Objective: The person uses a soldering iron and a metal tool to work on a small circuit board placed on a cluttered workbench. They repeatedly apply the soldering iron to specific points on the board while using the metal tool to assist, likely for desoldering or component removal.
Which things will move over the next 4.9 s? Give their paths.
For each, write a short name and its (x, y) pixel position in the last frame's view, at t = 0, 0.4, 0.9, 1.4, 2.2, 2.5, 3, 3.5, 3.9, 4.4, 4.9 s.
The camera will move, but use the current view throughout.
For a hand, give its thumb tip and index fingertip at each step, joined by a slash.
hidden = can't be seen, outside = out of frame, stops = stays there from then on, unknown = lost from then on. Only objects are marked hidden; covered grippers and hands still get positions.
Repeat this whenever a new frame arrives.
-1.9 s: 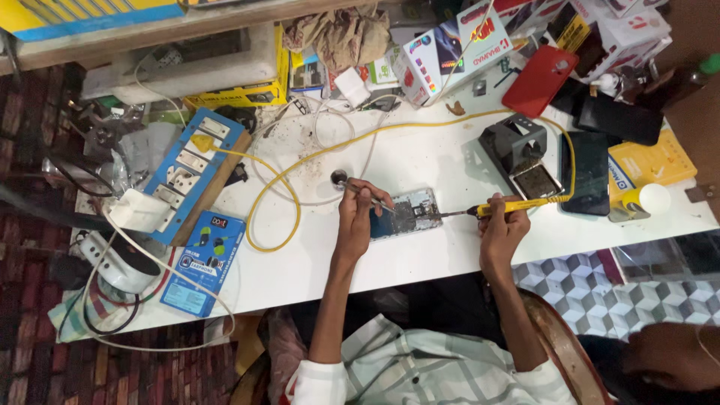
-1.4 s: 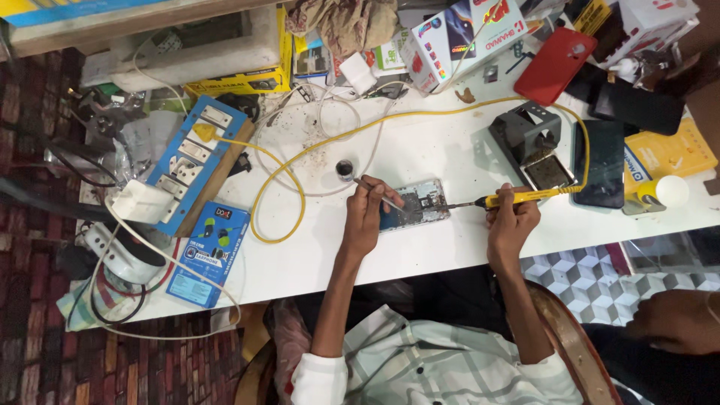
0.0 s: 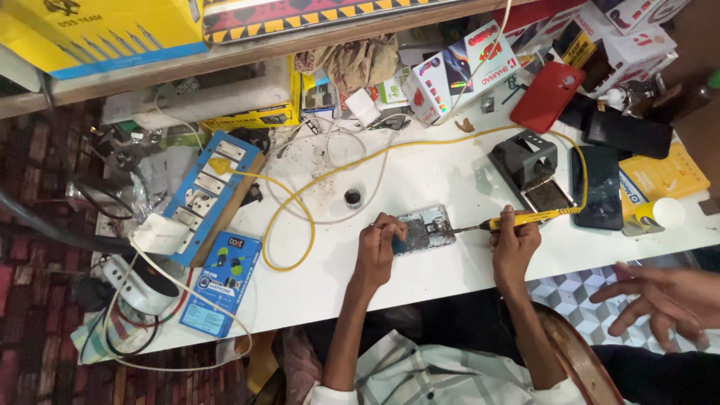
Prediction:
yellow soldering iron: (506, 222) (512, 228) (501, 227) (505, 229) (518, 230) (512, 231) (536, 233) (517, 230) (513, 240) (520, 239) (509, 238)
metal tweezers: (385, 228) (381, 231) (383, 232) (382, 233) (380, 233) (379, 232) (372, 230) (355, 267) (371, 269) (359, 268) (377, 225)
left hand: (392, 223)/(398, 235) (387, 224)/(394, 238) (393, 226)/(398, 238) (391, 227)/(399, 239) (389, 229)/(395, 241) (389, 227)/(396, 241) (369, 220)/(382, 226) (331, 272)/(344, 261) (348, 274)/(362, 271) (345, 266)/(359, 262) (374, 215)/(386, 224)
right hand: (509, 207)/(502, 220) (521, 213)/(513, 222) (506, 213)/(499, 223) (509, 214)/(504, 224) (523, 219)/(513, 226) (512, 218)/(506, 227) (540, 221)/(540, 238) (525, 216)/(510, 230) (519, 224)/(505, 244) (529, 223)/(512, 237) (516, 222)/(505, 233)

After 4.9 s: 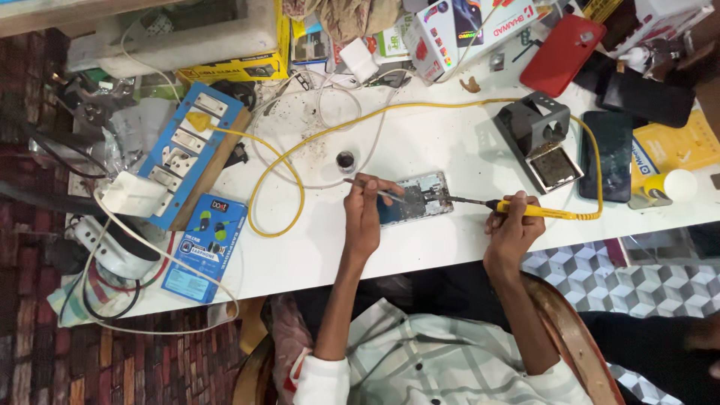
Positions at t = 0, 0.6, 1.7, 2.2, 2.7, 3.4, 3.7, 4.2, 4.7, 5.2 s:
metal tweezers: (375, 190) (381, 193) (381, 190) (386, 170) (383, 178) (371, 179) (388, 192) (382, 174) (361, 243) (364, 234)
left hand: (372, 180)/(383, 189) (383, 184)/(394, 193) (391, 190)/(395, 202) (392, 171)/(399, 181) (387, 173)/(393, 183) (368, 179)/(384, 183) (395, 192)/(406, 198) (383, 163)/(397, 171) (347, 231)/(357, 236) (405, 219)/(415, 223)

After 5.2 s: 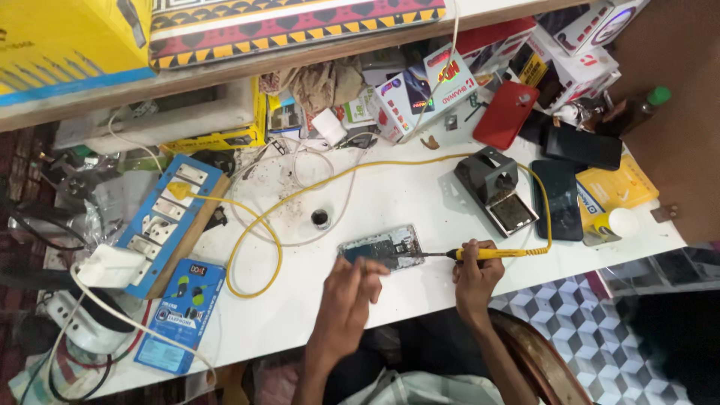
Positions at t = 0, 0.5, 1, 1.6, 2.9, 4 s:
metal tweezers: (336, 296) (338, 286) (376, 320) (362, 312) (353, 266) (352, 270)
left hand: (371, 279)/(382, 282) (320, 280)/(333, 289) (347, 311)/(365, 306) (359, 346)/(373, 332) (358, 265)/(363, 268) (358, 267)/(365, 272)

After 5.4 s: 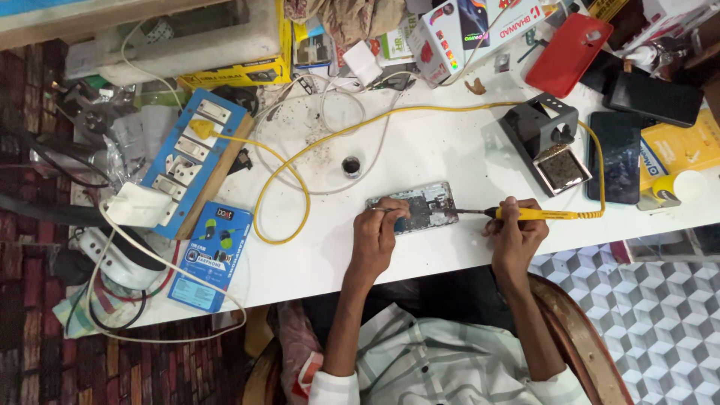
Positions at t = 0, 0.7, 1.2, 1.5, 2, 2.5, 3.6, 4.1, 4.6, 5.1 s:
metal tweezers: (388, 209) (386, 210) (384, 215) (387, 214) (383, 215) (377, 212) (372, 211) stops
left hand: (396, 208)/(401, 213) (393, 209)/(401, 215) (392, 210)/(400, 215) (391, 214)/(399, 218) (388, 215)/(398, 218) (382, 208)/(387, 214) (376, 207)/(385, 209) (377, 209)/(382, 211) (377, 211)/(382, 211) (372, 208)/(374, 207)
right hand: (512, 198)/(504, 210) (513, 197)/(503, 211) (513, 195)/(503, 210) (517, 197)/(508, 213) (517, 195)/(517, 206) (505, 197)/(505, 207) (497, 199)/(500, 209) stops

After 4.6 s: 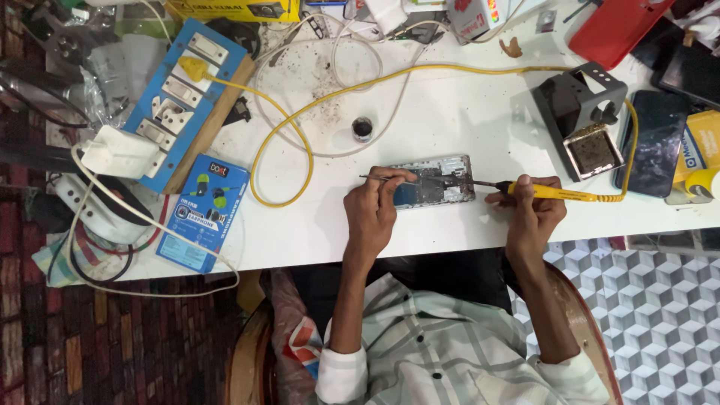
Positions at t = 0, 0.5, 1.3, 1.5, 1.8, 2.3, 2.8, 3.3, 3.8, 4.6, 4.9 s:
yellow soldering iron: (526, 190) (527, 193) (532, 193) (527, 192) (545, 193) (559, 183) (550, 193) (547, 195) (551, 190) (582, 195) (583, 182)
metal tweezers: (388, 178) (382, 177) (383, 176) (384, 176) (383, 176) (392, 170) (406, 169) (412, 168) (408, 175) (402, 175) (401, 177)
left hand: (393, 176)/(399, 177) (388, 173)/(391, 172) (386, 173)/(391, 172) (386, 174)/(391, 173) (386, 173)/(390, 173) (398, 170)/(406, 170) (413, 166)/(420, 165) (422, 167)/(424, 174) (422, 173)/(418, 180) (417, 175)/(422, 178) (410, 171)/(418, 176)
right hand: (526, 177)/(523, 189) (525, 179)/(522, 191) (534, 178)/(528, 192) (524, 179)/(519, 192) (548, 178)/(539, 194) (565, 166)/(550, 180) (557, 176)/(547, 192) (552, 177)/(540, 190) (550, 177)/(545, 181) (578, 189)/(571, 180) (581, 170)/(580, 178)

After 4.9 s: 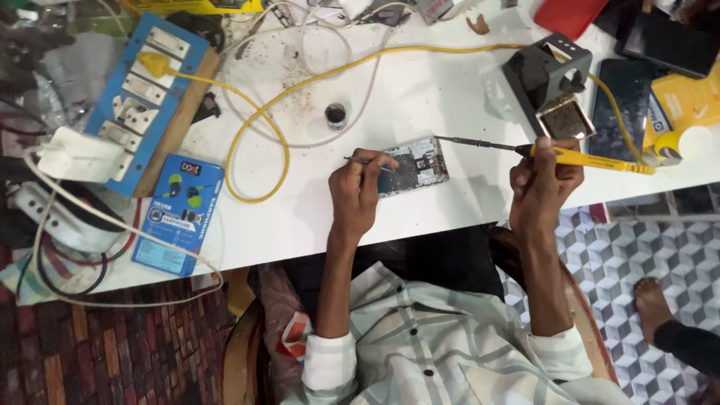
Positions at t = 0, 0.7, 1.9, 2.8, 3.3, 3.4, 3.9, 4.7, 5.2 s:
yellow soldering iron: (548, 153) (512, 162) (514, 161) (498, 159) (498, 157) (496, 157) (502, 158) (503, 162) (509, 163)
metal tweezers: (369, 162) (369, 161) (365, 161) (349, 175) (342, 177) stops
left hand: (377, 154)/(386, 159) (380, 157)/(382, 167) (371, 156)/(379, 164) (351, 169)/(357, 169) (344, 171)/(351, 174) stops
right hand: (545, 141)/(544, 149) (512, 148)/(498, 157) (512, 147)/(508, 158) (490, 148)/(492, 156) (492, 147)/(488, 154) (489, 149)/(486, 153) (497, 147)/(491, 155) (500, 152)/(494, 158) (503, 154)/(502, 162)

